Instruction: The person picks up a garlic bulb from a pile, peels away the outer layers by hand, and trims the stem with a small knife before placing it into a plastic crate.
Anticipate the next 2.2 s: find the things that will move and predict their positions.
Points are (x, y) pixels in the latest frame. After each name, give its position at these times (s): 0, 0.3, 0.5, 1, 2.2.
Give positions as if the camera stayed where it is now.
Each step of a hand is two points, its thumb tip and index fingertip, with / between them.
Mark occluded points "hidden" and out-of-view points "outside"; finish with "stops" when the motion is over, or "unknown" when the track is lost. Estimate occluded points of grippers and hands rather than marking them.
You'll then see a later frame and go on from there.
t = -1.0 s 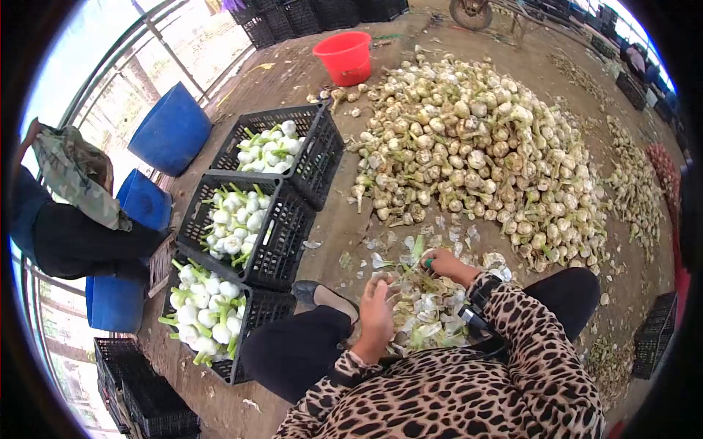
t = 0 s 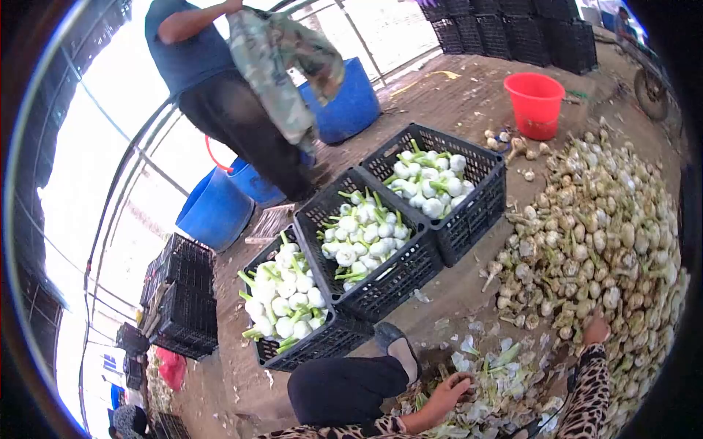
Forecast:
garlic bulb with stem: hidden (551, 342) (482, 382) (457, 420) (457, 429)
small green-handled knife: (491, 400) (488, 402) (486, 403) (477, 432) outside
left hand: (467, 379)/(473, 377) (471, 385)/(476, 378) (469, 385)/(471, 379) (458, 436)/(463, 406) (449, 422)/(471, 415)
right hand: (594, 328)/(599, 309) (553, 356)/(571, 333) (480, 397)/(497, 374) (468, 424)/(468, 420) outside/(467, 431)

